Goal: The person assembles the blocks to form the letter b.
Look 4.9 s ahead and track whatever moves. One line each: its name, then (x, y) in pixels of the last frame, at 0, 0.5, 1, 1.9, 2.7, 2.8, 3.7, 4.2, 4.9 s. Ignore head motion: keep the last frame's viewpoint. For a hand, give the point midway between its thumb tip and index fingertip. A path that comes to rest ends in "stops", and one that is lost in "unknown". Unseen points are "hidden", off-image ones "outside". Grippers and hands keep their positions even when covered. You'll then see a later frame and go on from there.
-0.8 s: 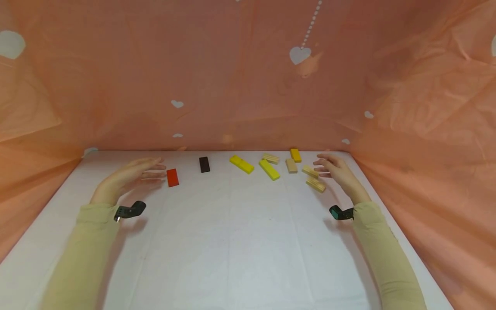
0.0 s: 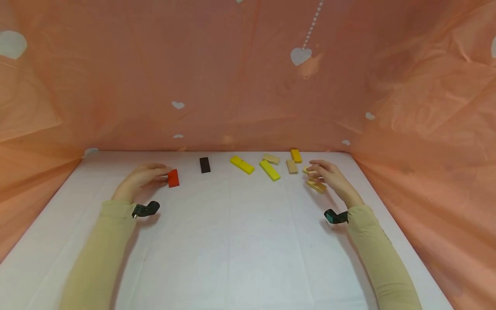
red block: (174, 178) (174, 178) (174, 178) (173, 179) (170, 178) (170, 177) (182, 181) (198, 189) (222, 211)
left hand: (164, 170) (168, 172) (170, 174) (173, 175) (169, 176) (169, 175) (179, 177) (195, 184) (220, 207)
right hand: (308, 164) (307, 164) (313, 165) (318, 166) (321, 168) (321, 168) (319, 170) stops

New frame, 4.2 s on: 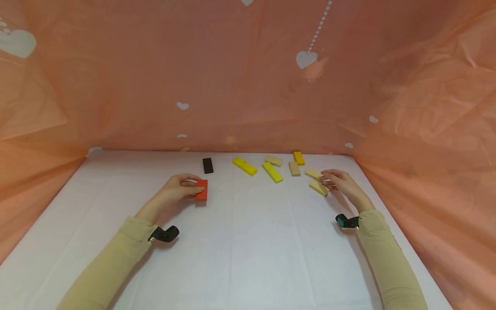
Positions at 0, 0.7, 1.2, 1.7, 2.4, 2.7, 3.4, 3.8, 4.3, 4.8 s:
red block: (201, 190) (225, 213) (230, 229) (232, 233) stops
left hand: (198, 185) (223, 208) (228, 223) (229, 227) stops
right hand: (320, 173) (319, 175) (318, 176) (315, 179) (314, 183) stops

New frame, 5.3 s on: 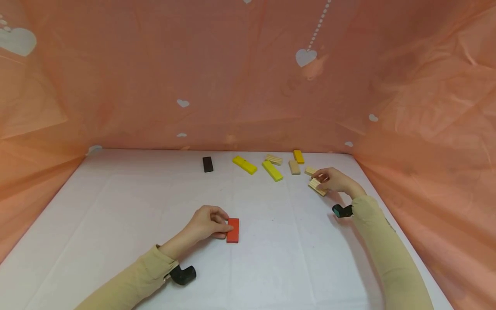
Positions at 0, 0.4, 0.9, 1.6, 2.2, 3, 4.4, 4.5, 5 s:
striped natural wood block: (318, 187) (317, 186) (312, 181) (288, 178) (271, 181) (250, 193) (235, 203) stops
right hand: (312, 183) (311, 181) (307, 176) (286, 172) (270, 176) (249, 188) (235, 197) stops

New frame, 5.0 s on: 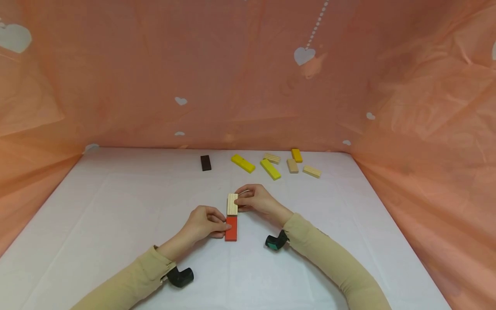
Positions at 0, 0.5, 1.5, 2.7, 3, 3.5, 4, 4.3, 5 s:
right hand: (232, 198) (231, 201) (232, 204) (237, 193) (245, 180) (250, 164) (251, 158) stops

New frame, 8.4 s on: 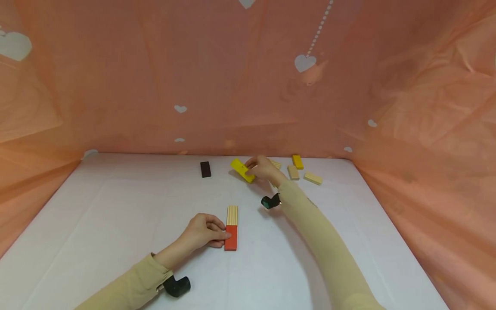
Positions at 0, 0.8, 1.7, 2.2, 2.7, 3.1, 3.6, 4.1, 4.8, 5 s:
long yellow block: (243, 171) (243, 174) (237, 184) (235, 187) (234, 190) stops
right hand: (242, 171) (242, 178) (237, 187) (234, 189) (233, 192) (233, 193) stops

